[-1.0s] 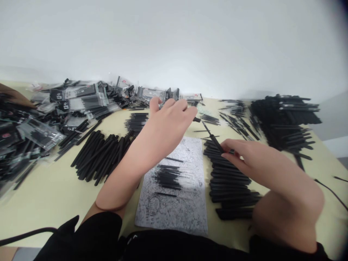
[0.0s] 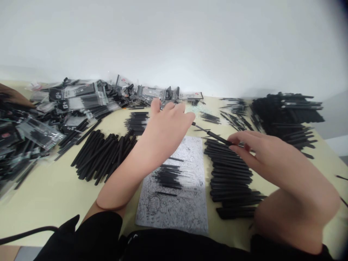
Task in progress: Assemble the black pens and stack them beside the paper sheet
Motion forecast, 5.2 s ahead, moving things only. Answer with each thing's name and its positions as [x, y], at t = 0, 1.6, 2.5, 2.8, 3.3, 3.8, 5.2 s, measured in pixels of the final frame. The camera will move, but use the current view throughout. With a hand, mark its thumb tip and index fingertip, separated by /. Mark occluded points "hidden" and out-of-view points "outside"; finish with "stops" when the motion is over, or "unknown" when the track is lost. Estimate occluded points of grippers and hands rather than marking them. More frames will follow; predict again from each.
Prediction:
black pen barrel: [220, 138] [229, 133] [218, 133] [214, 134] [218, 134] [220, 134] [223, 135]
black pen section with refill: [194, 124] [193, 127] [189, 123] [190, 127] [193, 129] [196, 128] [199, 132]
left hand: [171, 121]/[182, 128] [185, 126]/[179, 138] [181, 122]/[183, 130] [185, 125]/[190, 129] [193, 129]/[195, 130] [201, 132]/[192, 134] [205, 137]/[191, 140]
right hand: [234, 147]/[232, 147] [240, 140]/[237, 136] [232, 141]/[229, 136] [229, 143]/[227, 136] [236, 143]/[230, 137] [241, 144]/[231, 138] [243, 145]/[243, 141]

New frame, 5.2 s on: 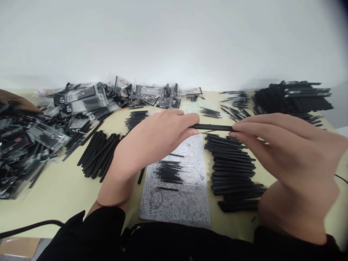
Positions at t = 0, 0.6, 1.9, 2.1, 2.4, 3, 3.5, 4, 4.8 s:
black pen barrel: [216, 128] [217, 130] [221, 120] [222, 121] [222, 121] [222, 120] [227, 121] [232, 122] [223, 130]
black pen section with refill: [193, 126] [193, 129] [193, 119] [195, 119] [193, 120] [193, 121] [200, 121] [201, 122] [193, 125]
left hand: [198, 131]/[186, 134] [200, 136]/[188, 134] [196, 122]/[185, 128] [199, 122]/[185, 130] [197, 126]/[188, 126] [201, 129]/[191, 125] [201, 123]/[191, 130] [205, 127]/[192, 130] [198, 132]/[187, 126]
right hand: [237, 137]/[236, 133] [243, 135]/[237, 140] [234, 130]/[234, 116] [242, 126]/[238, 120] [242, 126]/[236, 123] [242, 124]/[242, 118] [240, 126]/[243, 119] [242, 128]/[245, 122] [234, 139]/[239, 142]

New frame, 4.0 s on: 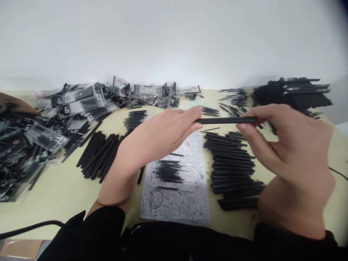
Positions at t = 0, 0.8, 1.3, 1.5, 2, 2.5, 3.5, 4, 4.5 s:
black pen barrel: [229, 120] [221, 129] [220, 129] [218, 131] [223, 137] [225, 135] [218, 133] [218, 133] [219, 129]
black pen section with refill: [199, 121] [191, 124] [190, 126] [188, 128] [190, 131] [193, 131] [190, 130] [189, 130] [190, 126]
left hand: [202, 126]/[190, 129] [196, 131]/[185, 125] [194, 133]/[182, 126] [195, 134]/[181, 129] [196, 136]/[182, 133] [200, 137]/[184, 132] [195, 136]/[182, 131] [193, 135]/[181, 131] [196, 133]/[185, 131]
right hand: [240, 126]/[243, 120] [232, 137]/[237, 140] [232, 137]/[233, 135] [232, 139]/[230, 131] [230, 144]/[233, 140] [233, 140]/[241, 139] [228, 140]/[232, 138] [228, 141]/[231, 137] [229, 136]/[231, 137]

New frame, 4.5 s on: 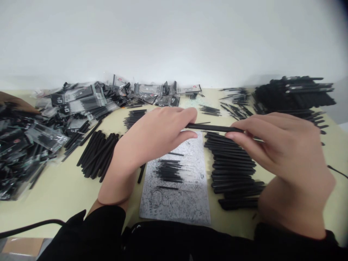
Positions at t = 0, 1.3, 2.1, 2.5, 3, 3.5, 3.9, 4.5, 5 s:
black pen section with tip: hidden hidden hidden hidden hidden [157, 159] [154, 158] [153, 159] [173, 174]
right hand: [230, 136]/[233, 136] [229, 136]/[235, 133] [241, 154]/[243, 146] [245, 179]/[241, 165] [226, 155]/[219, 153] [211, 150]/[212, 144] [212, 150]/[212, 147] [205, 152]/[197, 148] [185, 171]/[176, 165]

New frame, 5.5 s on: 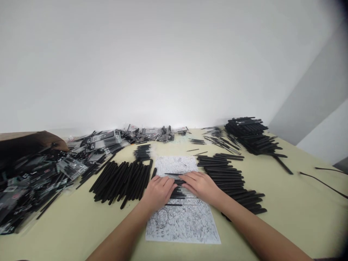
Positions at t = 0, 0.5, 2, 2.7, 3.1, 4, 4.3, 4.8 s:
left hand: [175, 185]/[173, 185] [171, 181]/[172, 181] [173, 181]/[173, 176] [174, 183]/[174, 180] [175, 183]/[174, 180] [174, 182]/[173, 182] [175, 183]/[174, 183] [177, 184]/[178, 180]
right hand: [183, 185]/[180, 178] [184, 182]/[182, 178] [188, 179]/[186, 177] [188, 180]/[188, 180] [188, 180]/[188, 179] [188, 180]/[186, 178] stops

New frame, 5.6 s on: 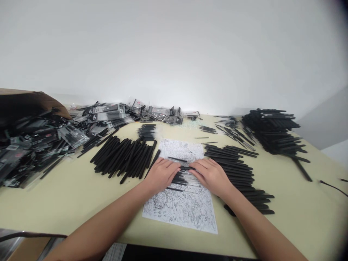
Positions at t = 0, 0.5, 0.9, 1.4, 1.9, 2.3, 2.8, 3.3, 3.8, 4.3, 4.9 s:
black pen section with tip: [180, 167] [178, 165] [177, 165] [175, 161] [174, 160] [174, 160] [174, 161] [173, 163] [174, 163] [173, 158] [175, 160]
black pen barrel: [188, 168] [190, 166] [191, 168] [192, 164] [191, 163] [193, 163] [191, 162] [193, 163] [191, 164] [198, 157] [198, 157]
left hand: [178, 169]/[180, 168] [175, 166]/[178, 166] [174, 165]/[177, 166] [171, 162]/[174, 162] [170, 161]/[173, 162] [170, 161]/[173, 161] [169, 160]/[173, 161] [177, 167]/[175, 162] [177, 165]/[175, 164] [171, 160]/[170, 160] [174, 163]/[173, 163]
right hand: [191, 170]/[190, 167] [193, 168]/[193, 166] [193, 170]/[194, 166] [196, 166]/[196, 164] [196, 165]/[196, 164] [196, 166]/[197, 159] [198, 164]/[197, 163] [197, 165]/[197, 157] [196, 165]/[193, 162] [203, 159]/[202, 158] [200, 163]/[198, 158]

